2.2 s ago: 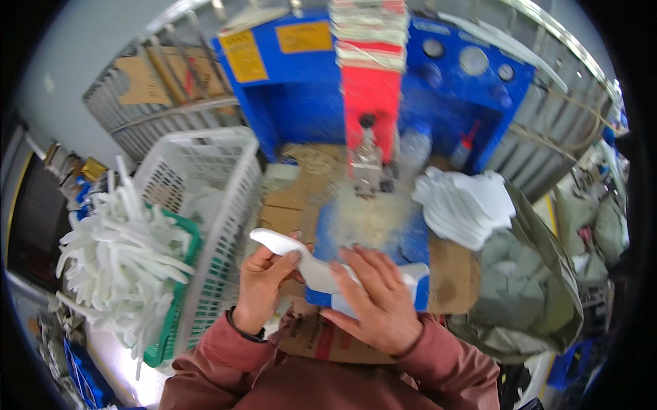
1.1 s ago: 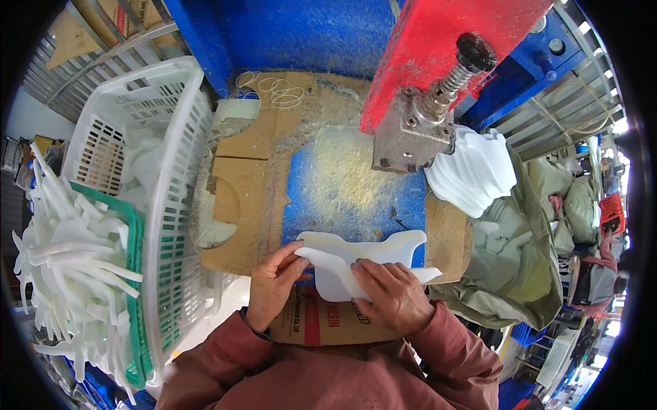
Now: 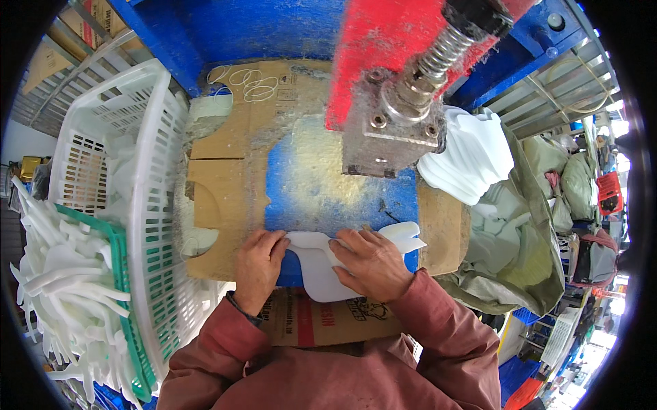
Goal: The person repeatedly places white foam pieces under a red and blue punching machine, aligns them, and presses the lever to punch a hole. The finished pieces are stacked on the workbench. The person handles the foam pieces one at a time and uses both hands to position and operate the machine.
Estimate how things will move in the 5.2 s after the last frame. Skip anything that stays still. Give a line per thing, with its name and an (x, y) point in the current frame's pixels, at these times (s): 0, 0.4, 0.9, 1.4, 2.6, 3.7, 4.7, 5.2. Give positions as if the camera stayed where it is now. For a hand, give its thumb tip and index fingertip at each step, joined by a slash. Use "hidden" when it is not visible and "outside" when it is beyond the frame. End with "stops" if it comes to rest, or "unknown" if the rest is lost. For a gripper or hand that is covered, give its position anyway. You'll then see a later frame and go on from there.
narrow curved white foam strip: (328, 249) (324, 243) (345, 254) (354, 251) (339, 242) (340, 245) (370, 236) (365, 225)
left hand: (286, 241)/(282, 234) (284, 238)/(281, 233) (313, 244)/(314, 227) (337, 256)/(344, 236) (371, 258)/(377, 238) (367, 260)/(377, 237) (368, 257)/(377, 236) (356, 248)/(358, 241)
right hand: (340, 269)/(335, 246) (339, 259)/(334, 243) (369, 263)/(367, 247) (394, 241)/(393, 234) (402, 231)/(407, 222) (410, 226)/(411, 223) (403, 221)/(407, 221) (379, 210)/(383, 207)

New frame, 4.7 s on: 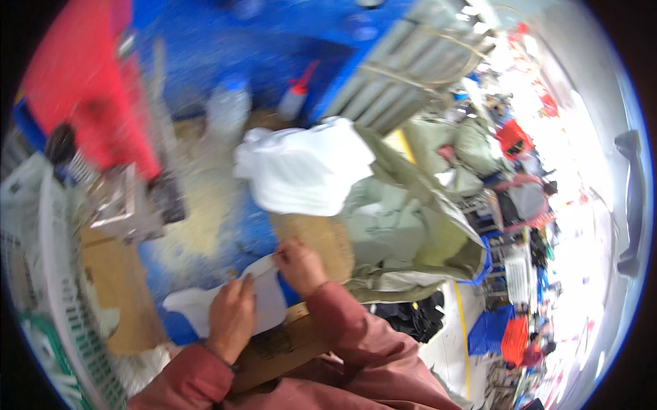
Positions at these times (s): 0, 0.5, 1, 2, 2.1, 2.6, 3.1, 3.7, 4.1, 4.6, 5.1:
narrow curved white foam strip: (246, 279) (238, 270) (229, 266) (268, 312) (254, 324) (59, 246) hidden hidden hidden hidden hidden
wide white foam panel: (259, 300) (259, 300) (259, 300) (267, 319) (252, 327) (69, 267) hidden hidden hidden hidden hidden
wide white foam panel: (323, 154) (323, 154) (323, 154) (323, 154) (323, 154) (323, 154) (314, 154) (320, 144) (236, 245) (188, 305) (147, 294)
left hand: (250, 299)/(250, 277) (237, 294)/(236, 287) (227, 285)/(228, 279) (222, 331)/(219, 318) (207, 346)/(207, 321) (142, 356)/(138, 330) (166, 366)/(163, 346) (197, 354)/(193, 328) (243, 326)/(237, 301) (157, 344)/(141, 313) (112, 332)/(97, 300)
right hand: (275, 254)/(279, 253) (246, 252)/(252, 248) (240, 261)/(242, 252) (328, 317)/(322, 303) (316, 324)/(312, 311) (115, 281)/(103, 239) (287, 199)/(298, 170) (337, 168)/(334, 153) (273, 323)/(257, 318) (210, 285)/(202, 272) (170, 268)/(162, 259)

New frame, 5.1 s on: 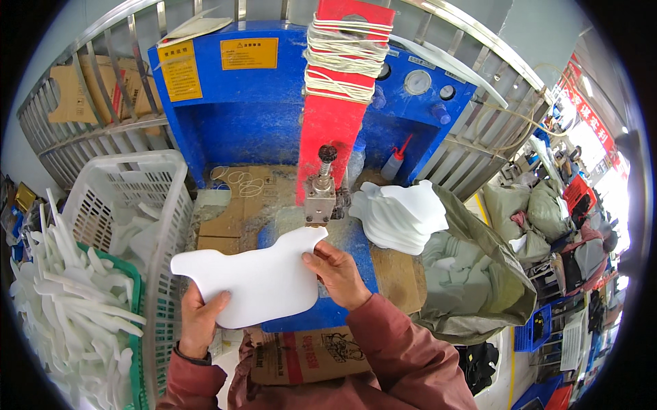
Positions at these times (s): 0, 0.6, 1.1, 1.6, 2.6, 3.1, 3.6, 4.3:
wide white foam panel: (259, 283) (289, 263) (312, 254) (302, 251) (339, 265) (359, 272) (369, 273) (323, 302)
left hand: (227, 294)/(220, 269) (252, 271)/(251, 248) (277, 259)/(278, 240) (265, 251)/(264, 229) (303, 267)/(301, 238) (326, 272)/(325, 246) (335, 277)/(334, 255) (108, 325)/(106, 310)
right hand: (305, 257)/(297, 252) (338, 241)/(331, 234) (364, 231)/(356, 222) (353, 226)/(347, 222) (393, 247)/(384, 239) (410, 257)/(404, 252) (413, 268)/(407, 259) (389, 277)/(386, 276)

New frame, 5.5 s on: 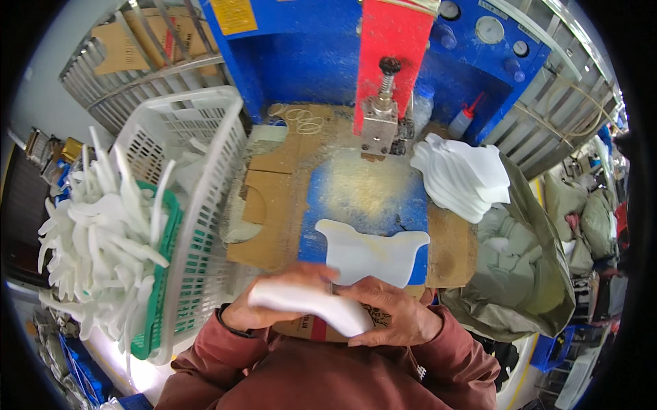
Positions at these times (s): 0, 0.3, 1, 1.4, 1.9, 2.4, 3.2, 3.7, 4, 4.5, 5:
narrow curved white foam strip: (313, 302) (366, 272) (358, 249) (358, 249) (354, 244) (371, 253) (376, 252) (361, 245) stops
left hand: (305, 304)/(319, 279) (314, 259)/(319, 239) (316, 232)/(315, 225) (317, 231)/(315, 227) (320, 227)/(319, 222) (349, 244)/(353, 233) (365, 252)/(369, 238) (386, 260)/(392, 247) stops
right hand: (349, 343)/(339, 293) (378, 301)/(372, 259) (366, 269)/(360, 238) (365, 269)/(360, 240) (364, 262)/(360, 243) (401, 261)/(401, 247) (403, 245)/(403, 238) (411, 246)/(416, 239) (417, 248)/(419, 244) (422, 242)/(423, 241) (422, 243)/(428, 242)

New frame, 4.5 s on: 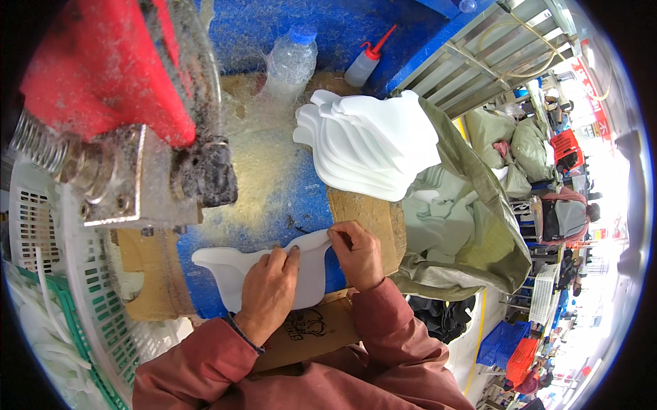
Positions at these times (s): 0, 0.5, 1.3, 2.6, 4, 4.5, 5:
wide white foam panel: (306, 282) (306, 282) (306, 282) (196, 322) hidden hidden hidden
narrow curved white foam strip: (255, 261) (258, 258) (287, 230) (189, 286) hidden hidden hidden
wide white foam panel: (384, 131) (384, 131) (384, 131) (384, 131) (394, 113) (459, 104) (406, 138)
left hand: (289, 272)/(294, 250) (292, 271)/(297, 250) (309, 254)/(314, 241) (152, 315)/(144, 284) unknown
right hand: (332, 233)/(333, 231) (334, 229)/(340, 227) (338, 217)/(341, 215) (258, 284)/(246, 266) (378, 137)/(378, 125) (482, 141)/(484, 126) (391, 165)/(387, 159)

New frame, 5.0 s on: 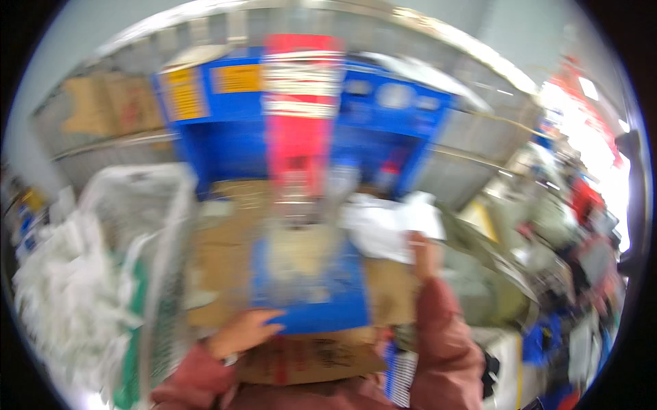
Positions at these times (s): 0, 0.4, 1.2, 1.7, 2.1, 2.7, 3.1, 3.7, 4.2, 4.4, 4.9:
wide white foam panel: (421, 220) (446, 207) (303, 286) (252, 281) (263, 273) (291, 255) (305, 247) (312, 249) (325, 256) (330, 259) (348, 268)
left hand: (281, 329)/(282, 315) (312, 314)/(316, 291) (275, 306)/(275, 284) (217, 297)/(213, 267) (228, 283)/(226, 254) (254, 262)/(254, 237) (269, 252)/(270, 232) (276, 249)/(276, 228) (286, 259)/(285, 234) (293, 262)/(290, 236) (312, 270)/(312, 244)
right hand: (410, 239)/(409, 237) (463, 248)/(463, 233) (356, 275)/(352, 266) (293, 261)/(289, 260) (312, 248)/(306, 246) (338, 240)/(333, 236) (354, 230)/(348, 226) (363, 230)/(355, 222) (373, 239)/(366, 229) (380, 243)/(372, 234) (396, 256)/(389, 246)

